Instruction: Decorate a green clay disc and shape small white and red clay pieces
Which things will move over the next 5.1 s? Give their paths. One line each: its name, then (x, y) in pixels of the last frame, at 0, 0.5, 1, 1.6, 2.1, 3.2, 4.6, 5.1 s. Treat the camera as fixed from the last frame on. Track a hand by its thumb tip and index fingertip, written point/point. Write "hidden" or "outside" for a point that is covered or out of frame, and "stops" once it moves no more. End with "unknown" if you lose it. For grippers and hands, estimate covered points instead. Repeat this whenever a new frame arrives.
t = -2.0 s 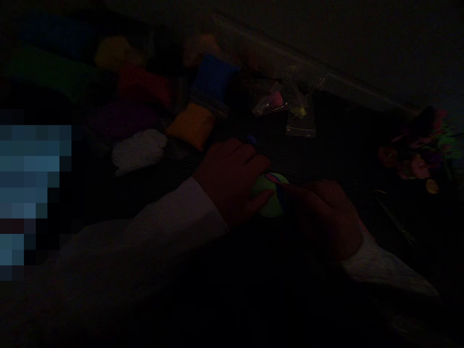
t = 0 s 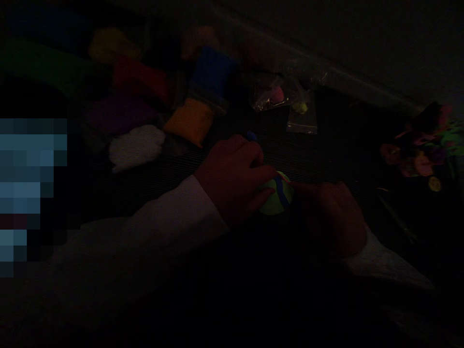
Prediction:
pink spoon-tipped sculpting tool: (300, 188) (300, 189) (302, 194) (299, 200) (300, 194) (299, 199) (299, 201) (300, 208)
left hand: (271, 188)/(271, 176) (270, 187)/(271, 175) (273, 194)/(274, 170) (275, 197)/(269, 176) (274, 196)/(267, 176) (275, 196)/(268, 177) (274, 195)/(265, 178) (276, 210)/(270, 176)
right hand: (302, 199)/(290, 188) (301, 201)/(291, 189) (302, 204)/(292, 193) (297, 206)/(287, 194) (300, 203)/(291, 190) (301, 207)/(289, 195) (300, 211)/(288, 198) (300, 222)/(292, 211)

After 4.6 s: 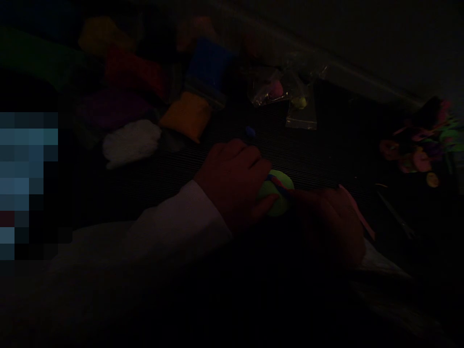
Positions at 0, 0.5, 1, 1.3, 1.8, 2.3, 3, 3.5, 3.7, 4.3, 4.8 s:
pink spoon-tipped sculpting tool: (299, 197) (300, 204) (302, 206) (301, 204) (308, 199) (310, 201) (304, 201) (303, 200) (303, 200) (303, 199) (310, 198)
left hand: (274, 192)/(264, 174) (275, 206)/(269, 172) (273, 207)/(273, 179) (272, 207)/(277, 185) (274, 207)/(276, 184) (275, 209)/(276, 186) (276, 210)/(273, 180) (272, 213)/(276, 179) (273, 213)/(276, 178) (271, 216)/(277, 178) (268, 215)/(279, 179)
right hand: (299, 207)/(288, 194) (299, 218)/(291, 207) (297, 218)/(290, 205) (298, 217)/(291, 205) (313, 207)/(301, 198) (312, 206)/(299, 198) (303, 210)/(294, 201) (301, 210)/(292, 202) (301, 210)/(293, 199) (299, 208)/(289, 199) (315, 206)/(304, 197)

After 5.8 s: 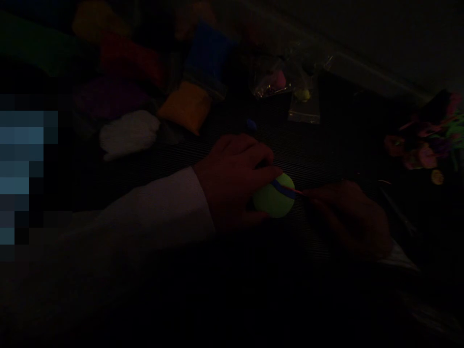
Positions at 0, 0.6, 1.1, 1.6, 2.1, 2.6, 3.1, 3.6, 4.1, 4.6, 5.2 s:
pink spoon-tipped sculpting tool: (311, 197) (310, 195) (310, 196) (312, 199) (314, 199) (314, 201) (317, 202) (312, 207) stops
left hand: (269, 209)/(281, 174) (270, 210)/(282, 175) (270, 209)/(282, 174) (268, 209)/(288, 181) (268, 209)/(286, 182) unknown
right hand: (315, 203)/(303, 194) (313, 203)/(300, 194) (314, 203)/(302, 194) (317, 205)/(305, 197) (319, 206)/(308, 199) (319, 208)/(309, 201) (320, 207)/(311, 202) (320, 213)/(312, 206) (311, 215)/(304, 206) stops

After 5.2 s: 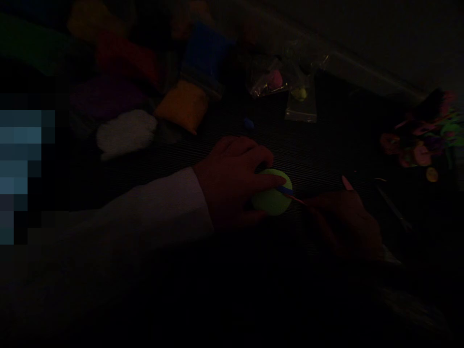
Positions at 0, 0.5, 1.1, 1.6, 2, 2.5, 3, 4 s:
pink spoon-tipped sculpting tool: (308, 206) (310, 204) (317, 209) (322, 208) (350, 196) hidden hidden hidden
left hand: (266, 209)/(283, 181) (265, 208)/(283, 181) (264, 215)/(280, 170) (265, 216)/(277, 171) (270, 207)/(285, 157) unknown
right hand: (311, 212)/(304, 204) (313, 210)/(305, 205) (317, 211)/(306, 203) (321, 210)/(307, 197) (346, 199)/(339, 186) unknown

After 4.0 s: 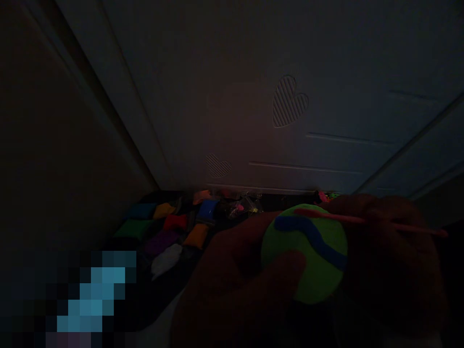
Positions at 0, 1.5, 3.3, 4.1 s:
green clay disc with blue stripe: (304, 253) (300, 238) (302, 249) (305, 248)
pink spoon-tipped sculpting tool: (370, 222) (357, 220) (364, 251) hidden
left hand: (316, 252)/(302, 221) (309, 245)/(306, 216) (306, 250)/(298, 220) (316, 255)/(312, 227)
right hand: (373, 221)/(372, 221) (356, 222)/(359, 220) (412, 253)/(393, 250) unknown

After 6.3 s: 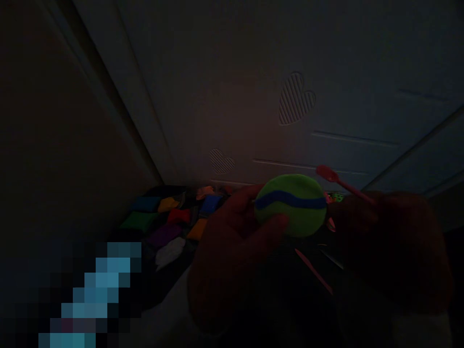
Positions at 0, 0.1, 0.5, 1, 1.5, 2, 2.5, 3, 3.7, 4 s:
green clay disc with blue stripe: (291, 206) (292, 206) (295, 217) (294, 216) (294, 212) (292, 210) (286, 206) (283, 204) (277, 208) (275, 208)
pink spoon-tipped sculpting tool: (365, 198) (362, 201) (353, 210) (347, 211) (347, 210) (348, 209) (346, 210) (348, 210) (347, 215) (351, 216)
left hand: (294, 216)/(288, 191) (292, 216)/(287, 189) (299, 223)/(304, 197) (298, 222)/(304, 192) (298, 219)/(306, 191) (298, 215)/(299, 189) (291, 212)/(292, 189) (288, 213)/(291, 189) (281, 209)/(283, 183) (280, 209)/(278, 182)

